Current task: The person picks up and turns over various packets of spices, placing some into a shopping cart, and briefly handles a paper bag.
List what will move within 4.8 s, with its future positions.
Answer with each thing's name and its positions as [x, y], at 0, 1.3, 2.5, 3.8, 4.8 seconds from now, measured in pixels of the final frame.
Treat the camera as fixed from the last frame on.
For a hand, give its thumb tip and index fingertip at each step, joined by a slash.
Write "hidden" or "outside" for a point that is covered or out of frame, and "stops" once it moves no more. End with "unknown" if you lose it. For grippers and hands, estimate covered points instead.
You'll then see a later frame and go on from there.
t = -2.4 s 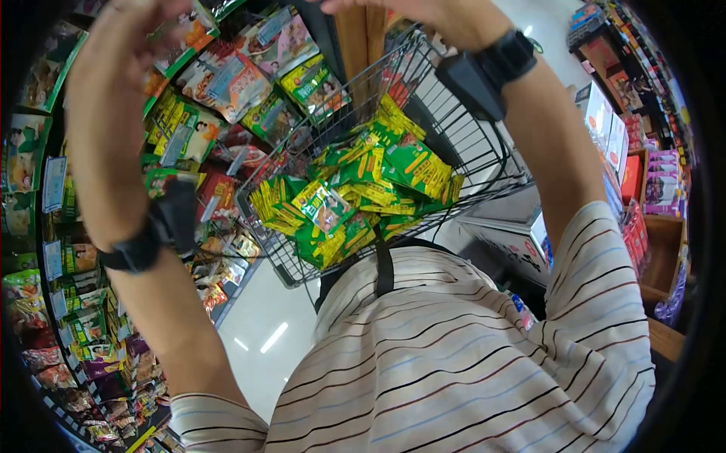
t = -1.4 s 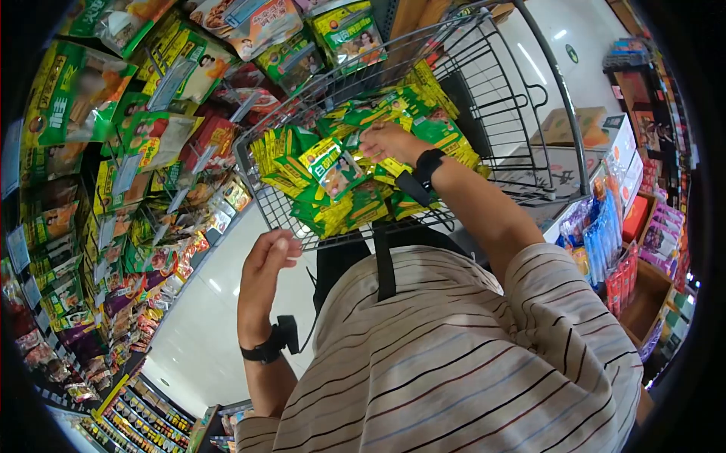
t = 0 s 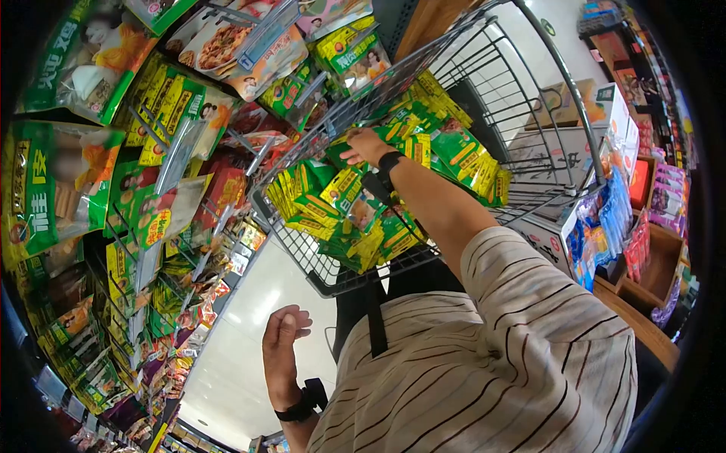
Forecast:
green star anise packet: hidden [433, 273] [451, 284] [555, 272] [564, 329]
left hand: [289, 315]/[298, 310] [418, 303]/[409, 269] [416, 312]/[362, 274] [584, 280]/[556, 172] [485, 425]/[493, 330]
right hand: [346, 139]/[349, 135] [545, 235]/[510, 206] [500, 274]/[495, 250] [623, 229]/[585, 186] [635, 296]/[603, 268]

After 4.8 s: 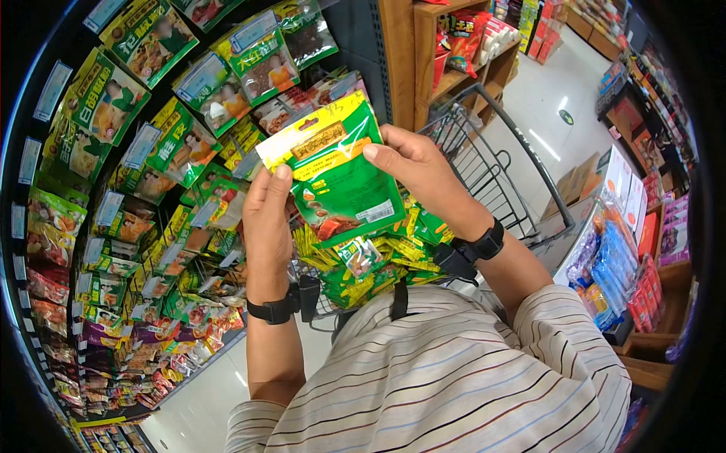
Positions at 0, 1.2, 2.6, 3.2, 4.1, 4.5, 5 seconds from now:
green star anise packet: [335, 171] [345, 182] [346, 181] [347, 175] [338, 99] [341, 85] [311, 74]
left hand: [283, 166]/[294, 152] [288, 165]/[298, 156] [287, 161]/[298, 156] [266, 153]/[299, 146] [297, 81]/[306, 82] [309, 69]/[316, 65] [299, 64]/[296, 58]
right hand: [368, 150]/[356, 152] [380, 145]/[364, 159] [375, 139]/[356, 147] [373, 129]/[359, 137] [383, 63]/[361, 76] [355, 47]/[344, 52] outside/[327, 2]

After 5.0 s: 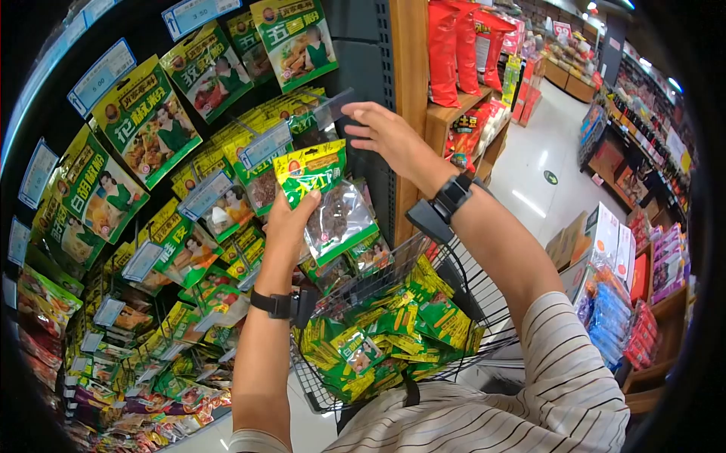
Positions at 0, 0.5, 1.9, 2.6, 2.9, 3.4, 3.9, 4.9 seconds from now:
green star anise packet: [327, 202] [326, 180] [331, 145] hidden hidden hidden hidden hidden
left hand: [315, 191]/[310, 179] [320, 168]/[315, 157] [312, 127]/[309, 141] [341, 272]/[340, 266] [319, 348]/[324, 347] [255, 407]/[258, 404] [298, 416]/[303, 415] [333, 376]/[328, 357]
right hand: [361, 111]/[346, 114] [377, 90]/[354, 98] [376, 93]/[355, 100] [426, 236]/[406, 244] [408, 299]/[402, 302] [391, 356]/[395, 357] [389, 368]/[395, 369] [386, 350]/[387, 350]

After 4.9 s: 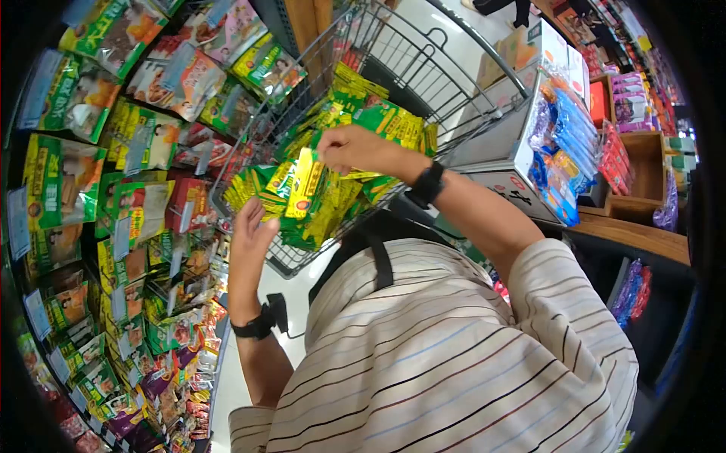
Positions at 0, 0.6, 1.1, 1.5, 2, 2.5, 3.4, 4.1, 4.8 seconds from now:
green Sichuan peppercorn packet: [304, 185] [253, 198] [240, 225] [248, 209] [215, 217] [195, 229] [200, 121] [103, 66] [129, 27]
left hand: [271, 221]/[258, 201] [257, 231]/[261, 211] [245, 256]/[243, 230] [250, 242]/[247, 214] [237, 266]/[238, 208] [190, 245]/[204, 213] [203, 164]/[185, 137] [86, 78]/[92, 81] [111, 46]/[106, 47]
right hand: [324, 161]/[325, 162] [288, 151]/[287, 153] [273, 204]/[283, 210] [293, 196]/[301, 204] [270, 260]/[257, 241] [273, 213]/[257, 204] [230, 120]/[215, 126] [250, 91]/[239, 100] [333, 118]/[321, 122]

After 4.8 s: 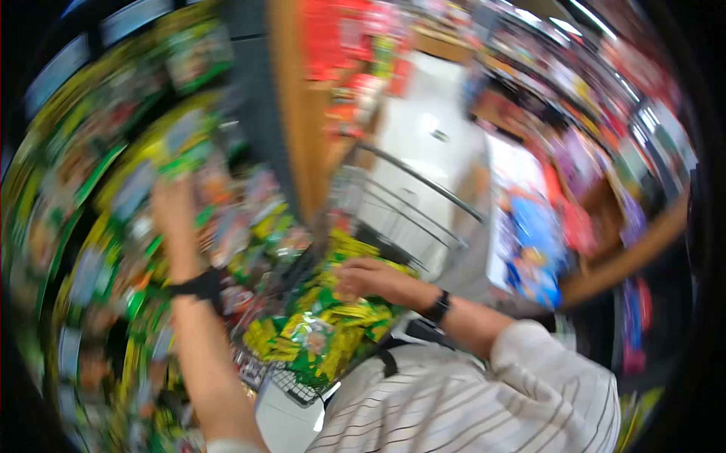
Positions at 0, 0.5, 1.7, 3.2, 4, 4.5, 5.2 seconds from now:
green Sichuan peppercorn packet: [198, 176] [194, 180] [189, 188] [190, 184] [192, 167] hidden hidden
left hand: [184, 185]/[178, 182] [165, 172]/[157, 173] [181, 182]/[176, 189] [180, 176]/[178, 176] [175, 181]/[171, 185] [281, 260]/[258, 247] [440, 281]/[433, 269]
right hand: [345, 271]/[336, 275] [367, 278]/[359, 283] [358, 280]/[350, 283] [343, 298]/[337, 300] [383, 292]/[377, 298] [468, 312]/[460, 311] [545, 438]/[550, 432]

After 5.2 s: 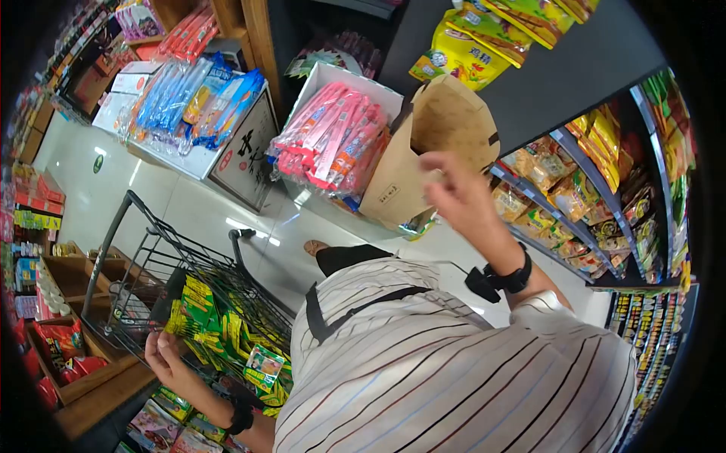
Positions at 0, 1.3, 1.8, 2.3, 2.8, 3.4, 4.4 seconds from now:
brown paper bag: [429, 153] [261, 100] [133, 110] [78, 120] [107, 103] [94, 71] [126, 60]
left hand: [158, 342]/[152, 334] [176, 385]/[176, 376] [174, 385]/[175, 380] [191, 407]/[193, 402] [197, 396]/[199, 392] [181, 369]/[185, 372] [186, 353]/[192, 360]
right hand: [419, 194]/[416, 174] outside [142, 25]/[136, 27] [51, 66]/[60, 54] [78, 46]/[85, 38] [87, 34]/[91, 31] [117, 40]/[120, 37]

